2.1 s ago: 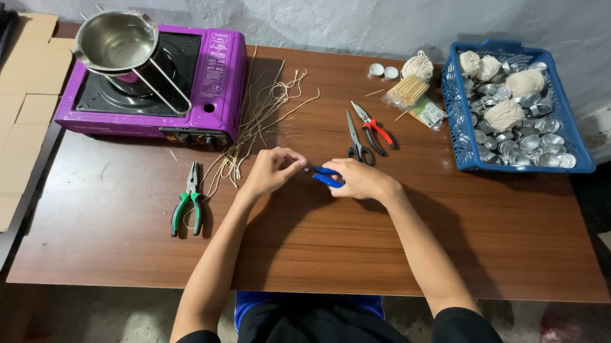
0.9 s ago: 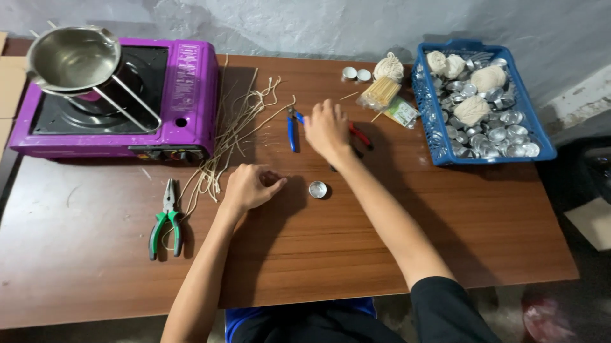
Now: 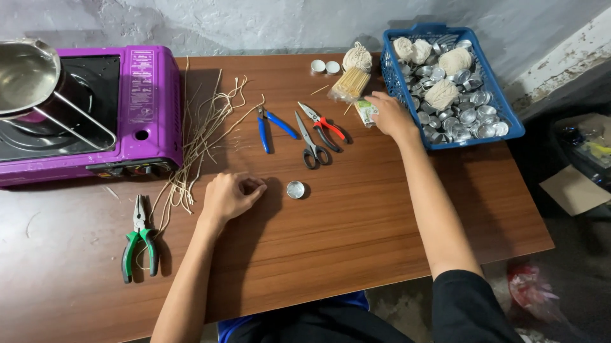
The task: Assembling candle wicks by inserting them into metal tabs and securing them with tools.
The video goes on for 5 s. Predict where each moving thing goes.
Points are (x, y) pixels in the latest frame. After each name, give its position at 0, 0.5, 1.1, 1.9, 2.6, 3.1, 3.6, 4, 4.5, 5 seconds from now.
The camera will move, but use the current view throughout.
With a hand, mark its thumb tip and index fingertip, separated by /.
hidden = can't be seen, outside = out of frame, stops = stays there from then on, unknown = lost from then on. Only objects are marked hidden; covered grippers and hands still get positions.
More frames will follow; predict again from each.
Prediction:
pair of thin wooden toothpicks: hidden (379, 133) (378, 130) (383, 135) (308, 183) (289, 184) (284, 184) (283, 177) (289, 182) (290, 181)
left hand: (263, 189)/(260, 184) (263, 191)/(260, 185) (263, 190)/(260, 184) (266, 188)/(260, 183) (261, 175)/(261, 168) (282, 183)/(283, 176) (279, 181)/(279, 176) (285, 183)/(286, 177) stops
right hand: (375, 116)/(367, 100) (364, 118)/(373, 112) (377, 133)/(381, 145) (385, 146)/(391, 146) (320, 194)/(316, 192) (299, 195)/(296, 194) (290, 191)/(287, 180) (286, 186)/(283, 175) (291, 189)/(286, 180) (291, 185)/(289, 180)

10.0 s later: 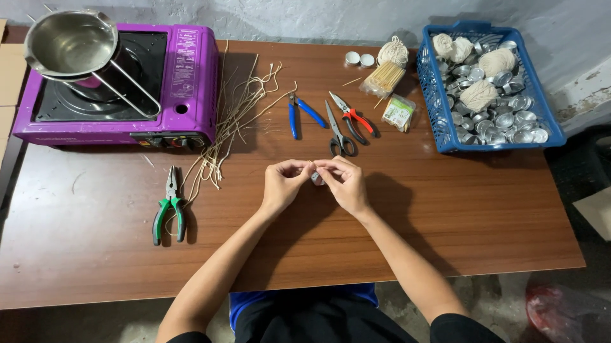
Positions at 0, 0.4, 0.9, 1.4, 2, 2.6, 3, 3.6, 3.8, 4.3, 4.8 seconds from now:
pair of thin wooden toothpicks: (315, 166) (318, 168) (319, 167) (318, 168) (316, 181) (319, 171) (316, 166) (314, 172) (313, 174) (313, 183) (314, 172)
left hand: (320, 166)/(318, 163) (318, 170)/(317, 167) (319, 169)/(318, 164) (317, 176)/(305, 181) (313, 183)/(310, 179) (317, 172)/(316, 170) (315, 170)/(311, 168) (313, 175)/(310, 158) (311, 179)/(304, 155) (311, 188)/(300, 170) (310, 175)/(304, 155)
right hand: (318, 169)/(314, 162) (318, 169)/(314, 166) (320, 168)/(316, 168) (322, 167)/(318, 163) (318, 184)/(318, 178) (322, 168)/(326, 158) (322, 166)/(327, 158) (319, 172)/(319, 165) (318, 175)/(318, 171) (315, 187)/(315, 181) (318, 177)/(318, 160)

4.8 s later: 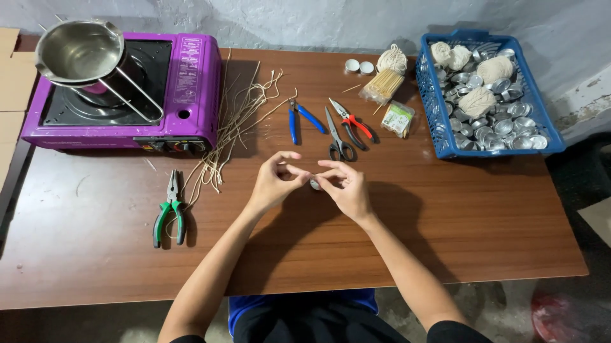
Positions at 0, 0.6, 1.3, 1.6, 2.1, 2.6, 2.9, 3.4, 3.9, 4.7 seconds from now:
red and black needle-nose pliers: (349, 120) (349, 120) (349, 120) (349, 120) (350, 118) (342, 150) (323, 172) stops
pair of thin wooden toothpicks: (312, 175) (314, 173) (311, 170) (296, 155) stops
left hand: (309, 178)/(303, 159) (314, 174)/(301, 158) (310, 165)/(310, 164) (296, 156)/(298, 156) (297, 157)/(296, 151) (301, 157)/(299, 152) (298, 154)/(297, 148) (295, 155)/(294, 151) (297, 156)/(296, 152) (302, 161)/(296, 152)
right hand: (316, 180)/(316, 164) (317, 176)/(319, 164) (316, 170)/(314, 164) (356, 137)/(366, 125) (350, 130)/(363, 127) (349, 156)/(350, 165) (336, 187)/(342, 189) (326, 188)/(333, 188) stops

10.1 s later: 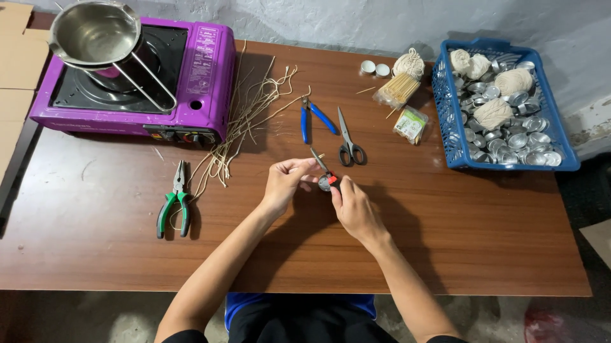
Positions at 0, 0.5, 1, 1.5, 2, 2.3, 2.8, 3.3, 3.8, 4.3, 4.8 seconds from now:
red and black needle-nose pliers: (331, 178) (332, 178) (331, 178) (332, 178) (329, 177) (329, 177) (329, 177) (330, 173) (369, 135) (363, 126) (365, 127)
pair of thin wooden toothpicks: (315, 159) (315, 158) (314, 158) (313, 156) (310, 156) (309, 157) (309, 159) (305, 154) (302, 153) (300, 155) (305, 161)
left hand: (315, 160)/(317, 161) (315, 159)/(315, 160) (314, 160)/(314, 160) (312, 158)/(312, 158) (310, 157)/(310, 158) (311, 158)/(310, 158) (312, 159)/(312, 160) (305, 156)/(307, 156) (304, 154)/(303, 151) (305, 156)/(302, 151) (311, 161)/(309, 155)
right hand: (332, 190)/(341, 183) (332, 189)/(341, 185) (332, 190)/(340, 183) (332, 189)/(341, 182) (331, 189)/(337, 183) (331, 188)/(337, 186) (332, 188)/(337, 184) (332, 184)/(336, 180) (366, 142)/(378, 148) (356, 139)/(373, 137) (322, 163)/(324, 155)

